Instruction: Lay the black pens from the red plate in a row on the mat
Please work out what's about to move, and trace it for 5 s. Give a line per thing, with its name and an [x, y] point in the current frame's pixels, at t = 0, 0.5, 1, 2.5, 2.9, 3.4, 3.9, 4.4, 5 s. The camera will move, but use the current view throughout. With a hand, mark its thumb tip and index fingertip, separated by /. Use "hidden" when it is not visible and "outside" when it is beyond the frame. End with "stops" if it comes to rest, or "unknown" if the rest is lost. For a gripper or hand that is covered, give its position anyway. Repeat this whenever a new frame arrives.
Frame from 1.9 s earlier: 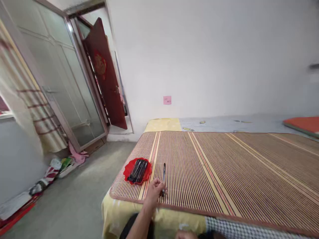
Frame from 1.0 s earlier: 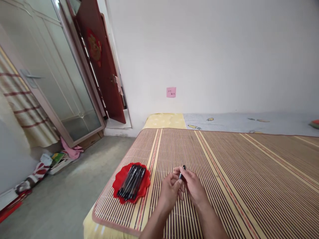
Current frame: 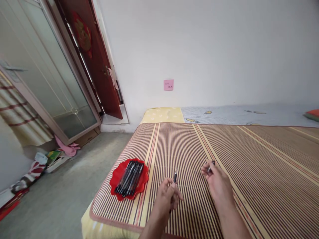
black pen (barrel): [173, 191] [166, 186] [167, 187] [171, 191] [171, 191] [175, 194] [175, 195] [176, 202] [176, 202]
clear and black pen cap: [211, 167] [190, 183] [186, 187] hidden hidden hidden hidden hidden hidden
left hand: [176, 181]/[176, 185] [168, 178]/[165, 179] [169, 178]/[167, 181] [179, 187]/[172, 188] [178, 187]/[173, 187] [179, 185]/[179, 194] [179, 184]/[182, 193] [180, 186]/[180, 192] [182, 189]/[178, 194]
right hand: [210, 161]/[209, 161] [184, 173]/[190, 183] [182, 178]/[183, 182] [177, 174]/[177, 178] [176, 174]/[177, 178] [178, 175]/[175, 176] [177, 176]/[175, 180] [177, 176]/[178, 182] [178, 177]/[174, 179]

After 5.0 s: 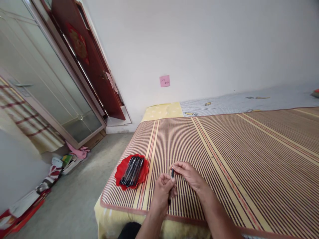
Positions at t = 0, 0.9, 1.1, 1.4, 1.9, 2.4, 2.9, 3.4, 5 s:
black pen (barrel): [171, 188] [173, 188] [166, 188] [162, 172] [156, 167] [159, 170] [158, 168] [161, 168] [179, 177]
clear and black pen cap: hidden [184, 175] [184, 175] [184, 175] [184, 175] [184, 175] [184, 175] [184, 175] [161, 169]
thin black pen refill with tip: hidden [181, 168] [192, 157] [175, 160] [169, 163] [175, 156] [179, 159] [180, 159] [177, 161]
left hand: [175, 176]/[173, 181] [177, 180]/[177, 187] [171, 176]/[172, 183] [169, 162]/[167, 166] [161, 157]/[159, 160] [159, 160]/[162, 160] [162, 168]/[160, 167] [164, 170]/[163, 164] [166, 169]/[160, 167]
right hand: [172, 166]/[170, 168] [186, 156]/[185, 155] [200, 151]/[199, 150] [184, 154]/[183, 152] [177, 166]/[175, 165] [182, 163]/[180, 163] [186, 167]/[185, 169] [187, 168]/[186, 171] [182, 169]/[181, 170]

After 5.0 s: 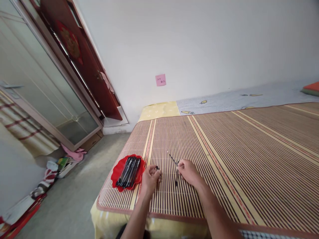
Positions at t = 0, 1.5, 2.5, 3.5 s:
black pen (barrel): [176, 177] [160, 173] hidden [154, 172]
clear and black pen cap: [158, 169] [162, 155] [155, 155] [155, 157]
thin black pen refill with tip: [173, 160] [164, 161] [163, 164] [168, 180]
left hand: [163, 168]/[157, 167] [161, 154]/[159, 151] [156, 161]/[159, 161] [160, 191]/[167, 188]
right hand: [179, 168]/[178, 169] [164, 166]/[166, 166] [168, 170]/[167, 172] [178, 167]/[174, 169]

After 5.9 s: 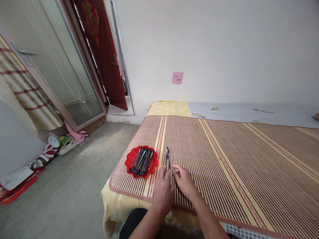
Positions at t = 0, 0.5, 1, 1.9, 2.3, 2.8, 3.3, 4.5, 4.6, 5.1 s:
black pen: hidden hidden hidden hidden hidden hidden hidden [154, 162] [164, 168] [190, 159]
clear and black pen cap: hidden hidden hidden hidden hidden hidden hidden [156, 150] [165, 154] [193, 150]
left hand: [171, 180]/[174, 170] [169, 178]/[173, 169] [170, 180]/[172, 171] [170, 179]/[170, 167] [171, 179]/[169, 167] [171, 179]/[169, 167] [170, 178]/[169, 167] [156, 162]/[155, 165] [165, 165]/[164, 167] [194, 155]/[190, 160]
right hand: [175, 172]/[169, 166] [176, 171]/[170, 166] [175, 171]/[170, 167] [178, 159]/[172, 156] [172, 151]/[165, 151] [170, 152]/[165, 153] [174, 151]/[166, 149] outside [183, 200]/[178, 208] [190, 146]/[186, 151]

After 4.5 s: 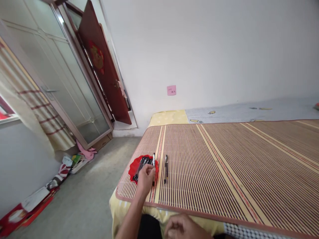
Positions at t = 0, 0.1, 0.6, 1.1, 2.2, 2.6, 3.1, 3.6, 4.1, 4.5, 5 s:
black pen: [154, 169] [161, 173] [182, 162] [183, 175] [191, 192] [192, 192] [192, 193] [193, 192] [194, 193] [201, 196] [198, 194]
clear and black pen cap: [154, 157] [162, 160] [184, 152] [210, 149] [172, 155] hidden hidden hidden hidden hidden hidden
left hand: [155, 168]/[154, 171] [162, 170]/[162, 172] [185, 158]/[184, 163] [187, 170]/[188, 174] [192, 189]/[200, 193] [193, 189]/[200, 194] [194, 190]/[200, 194] [194, 190]/[201, 195] [194, 192]/[200, 195] [197, 198]/[203, 198] [195, 194]/[201, 196]
right hand: [167, 234]/[167, 237] [175, 197]/[173, 206] [181, 151]/[180, 156] [211, 147]/[208, 149] [171, 157]/[169, 157] [172, 160]/[168, 161] [171, 160]/[167, 161] [171, 160]/[167, 162] [172, 162]/[170, 166] [172, 162]/[167, 162] [172, 162]/[167, 163]

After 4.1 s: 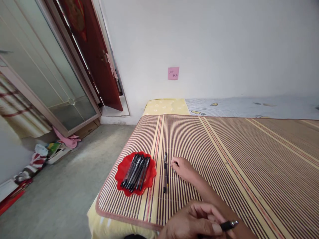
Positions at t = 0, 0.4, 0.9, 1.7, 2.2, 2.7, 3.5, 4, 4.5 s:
black pen: [218, 229] [232, 238] [227, 234] outside [214, 224] [212, 221] [191, 192] [182, 184] [183, 185]
clear and black pen cap: hidden hidden hidden [177, 182] [173, 154] [172, 154] [170, 157] stops
left hand: [222, 231]/[227, 230] outside/[233, 238] [225, 237]/[229, 235] outside [216, 224]/[221, 226] [214, 218]/[223, 225] [195, 185]/[197, 187] [188, 176]/[187, 176] [190, 177]/[183, 182]
right hand: [173, 164]/[169, 168] [172, 164]/[166, 162] [172, 163]/[166, 163] [174, 184]/[169, 186] [169, 156]/[171, 154] [169, 157]/[167, 155] [181, 154]/[178, 154] [182, 165]/[183, 172] [184, 167]/[183, 169]

